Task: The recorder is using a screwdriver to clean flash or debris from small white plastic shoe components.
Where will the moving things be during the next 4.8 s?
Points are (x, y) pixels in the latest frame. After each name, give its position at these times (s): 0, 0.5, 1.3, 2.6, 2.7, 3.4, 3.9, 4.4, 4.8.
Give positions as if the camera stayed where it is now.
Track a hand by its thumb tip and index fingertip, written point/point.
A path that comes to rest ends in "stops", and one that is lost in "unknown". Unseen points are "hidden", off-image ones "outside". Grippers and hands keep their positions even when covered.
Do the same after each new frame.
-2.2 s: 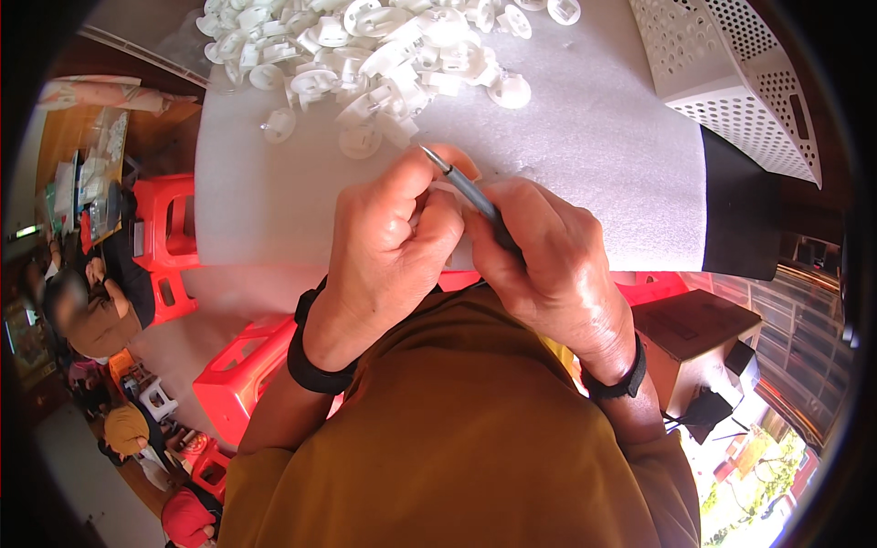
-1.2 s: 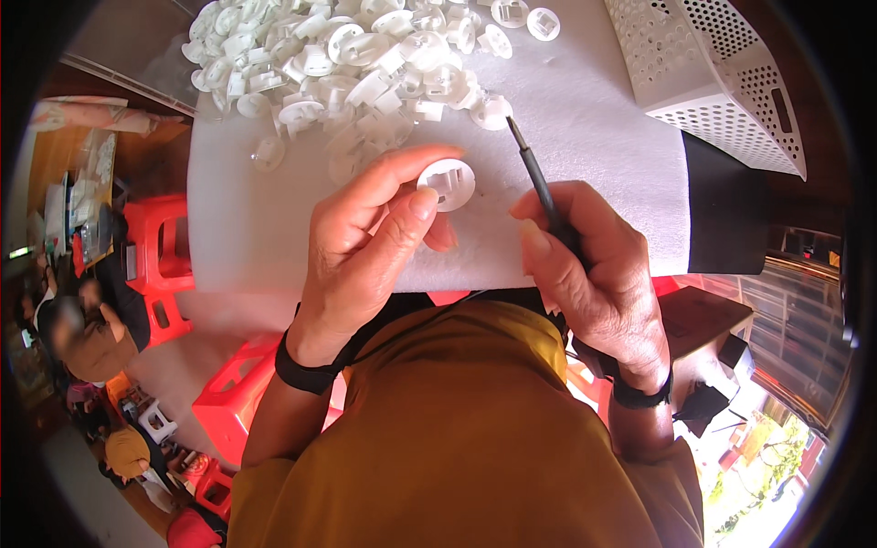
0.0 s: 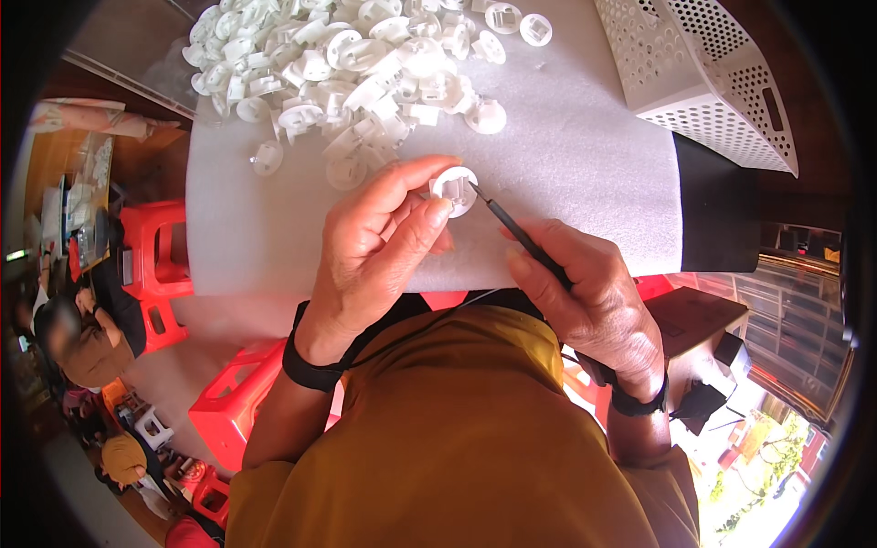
gray and black screwdriver: (528, 244) (526, 248) (500, 261) (519, 256) (517, 258) (521, 253) (521, 250) (522, 250) (523, 234)
round white plastic shoe component: (455, 190) (459, 195) (445, 208) (445, 193) stops
right hand: (520, 265)/(518, 245) (524, 269)/(524, 251) (504, 282)/(512, 271) (518, 278)/(522, 270) (517, 280)/(522, 272) (518, 272)/(522, 262) (516, 266)/(519, 258) (517, 269)/(519, 258) (510, 253)/(522, 249)

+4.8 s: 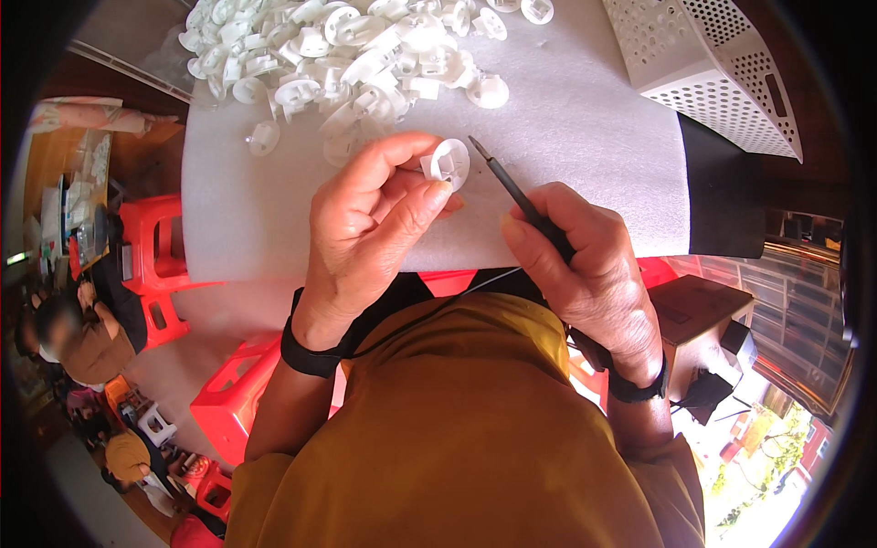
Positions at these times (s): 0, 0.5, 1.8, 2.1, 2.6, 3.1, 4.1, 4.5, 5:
gray and black screwdriver: (528, 210) (533, 214) (514, 257) (515, 252) (505, 244) (536, 249) (570, 176) (567, 133) (522, 141)
round white plastic shoe component: (448, 164) (450, 166) (475, 191) (479, 191) (472, 183) (463, 183) (456, 173) stops
left hand: (440, 188)/(442, 145) (437, 186)/(444, 147) (461, 209)/(469, 181) (462, 212)/(466, 183) (462, 208)/(462, 173) (456, 199)/(459, 162) (444, 193)/(450, 153) (431, 180)/(444, 147) (435, 183)/(448, 142)
right hand: (514, 229)/(526, 226) (515, 233)/(526, 229) (493, 278)/(506, 270) (497, 272)/(505, 262) (485, 266)/(497, 254) (513, 266)/(520, 256) (529, 186)/(537, 175) (550, 163)/(555, 141) (499, 171)/(506, 173)

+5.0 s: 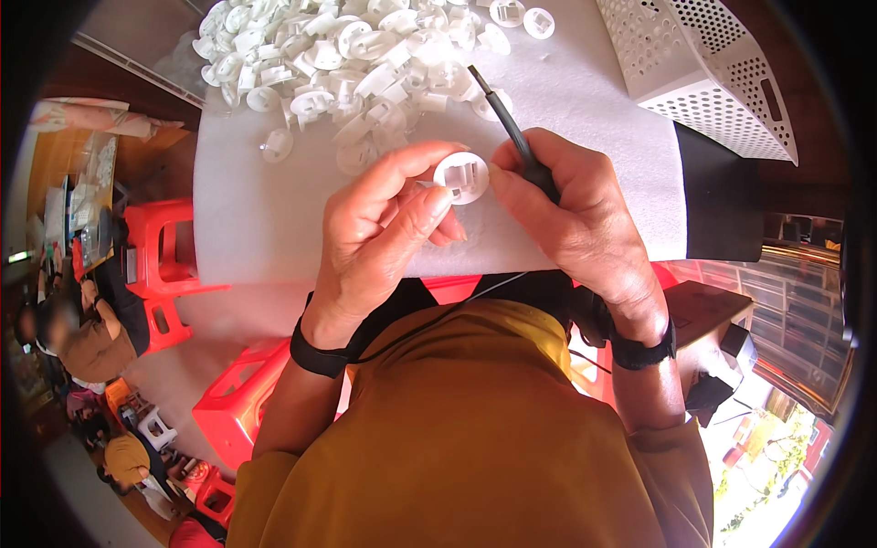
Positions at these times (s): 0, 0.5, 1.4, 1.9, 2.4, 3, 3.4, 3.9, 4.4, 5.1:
gray and black screwdriver: (525, 152) (505, 168) (536, 221) (529, 225) (522, 222) (513, 220) stops
right hand: (503, 180)/(509, 183) (483, 199)/(493, 189) (547, 246)/(542, 231) (541, 243)/(530, 221) (534, 243)/(523, 218) (529, 244)/(521, 219) (527, 244)/(519, 222) (531, 242)/(531, 238) (527, 244)/(519, 230) (526, 242)/(517, 226)

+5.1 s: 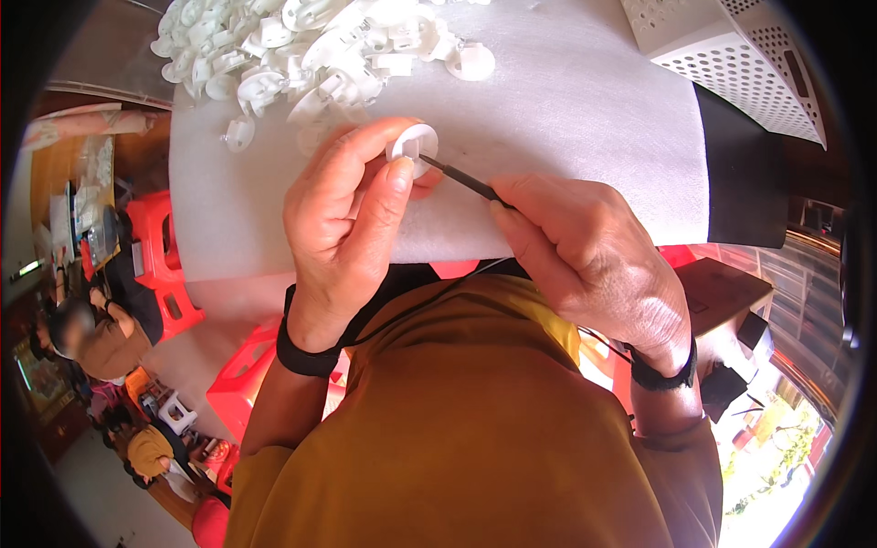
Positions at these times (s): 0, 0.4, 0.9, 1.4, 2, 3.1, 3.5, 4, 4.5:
gray and black screwdriver: (499, 199) (502, 199) (517, 184) (515, 188) (533, 187) (542, 198) (543, 201) (547, 171) (484, 142)
left hand: (405, 164)/(416, 127) (394, 166)/(409, 133) (400, 163)/(416, 125) (410, 168)/(420, 128) (399, 160)/(411, 123) (403, 157)/(420, 121) (411, 147)/(427, 112) (395, 163)/(415, 124) (401, 179)/(414, 129)
right hand: (515, 222)/(505, 203) (510, 223)/(509, 217) (508, 205)/(504, 189) (504, 216)/(513, 205) (514, 208)/(517, 194) (518, 214)/(528, 200) (519, 212)/(530, 201) (526, 197)/(523, 195) (463, 172)/(463, 165)

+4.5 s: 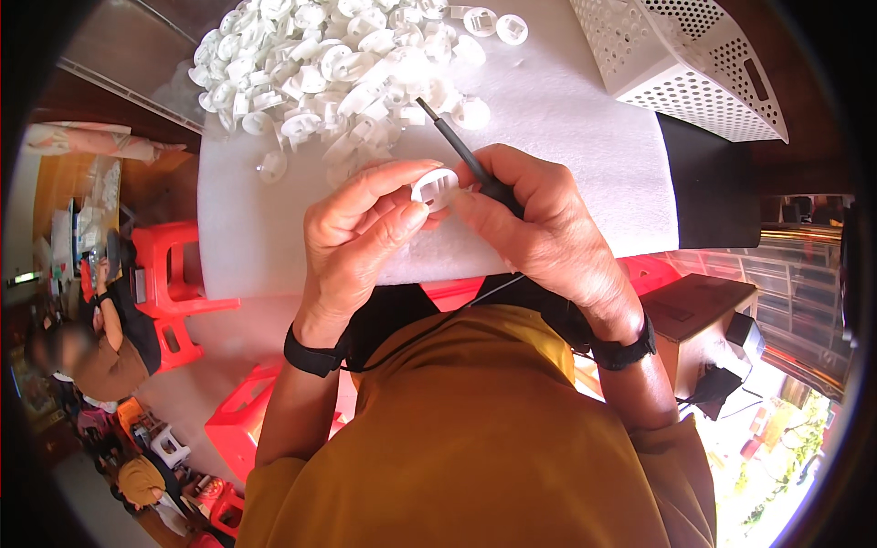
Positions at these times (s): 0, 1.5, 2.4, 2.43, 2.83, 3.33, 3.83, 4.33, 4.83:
gray and black screwdriver: (485, 178) (477, 224) (484, 239) (484, 239) (481, 239) (470, 233) (468, 234) (495, 248) (482, 236)
round white plastic shoe component: (434, 189) (423, 184) (415, 182) (415, 182) (411, 184) (411, 186) (412, 186) (423, 187) (436, 195)
left hand: (420, 209)/(431, 168) (408, 200)/(420, 162) (401, 196)/(411, 161) (399, 194)/(410, 161) (392, 192)/(408, 156) (392, 193)/(406, 158) (397, 193)/(411, 161) (408, 198)/(416, 161) (419, 204)/(428, 174)
right hand: (470, 202)/(469, 198) (504, 261)/(491, 220) (495, 266)/(486, 242) (495, 266)/(487, 243) (493, 263)/(489, 248) (494, 266)/(491, 252) (483, 261)/(474, 238) (493, 271)/(501, 259) (471, 258)/(477, 238)

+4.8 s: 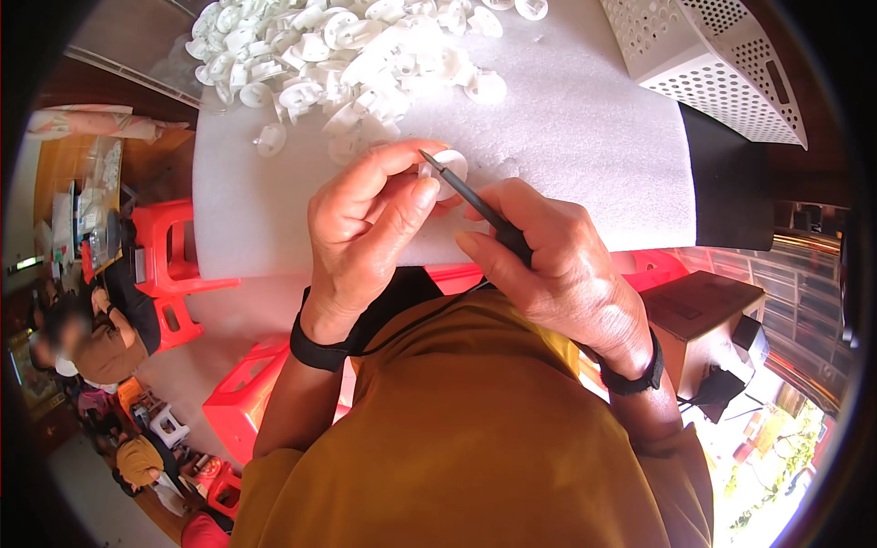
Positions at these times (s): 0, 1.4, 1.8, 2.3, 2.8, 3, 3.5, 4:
gray and black screwdriver: (493, 219) (630, 172) (646, 160) (652, 166) (649, 164) (655, 164) (639, 165) (640, 167)
left hand: (426, 182)/(436, 150) (433, 172)/(448, 146) (432, 173)/(449, 151) (431, 176)/(452, 151) (432, 177)/(453, 153) stops
right hand: (480, 242)/(487, 221) (605, 182)/(604, 179) (618, 167)/(614, 171) (627, 173)/(622, 173) (625, 178)/(625, 173) (633, 175)/(632, 173) (621, 176)/(621, 172) (622, 178)/(623, 172)

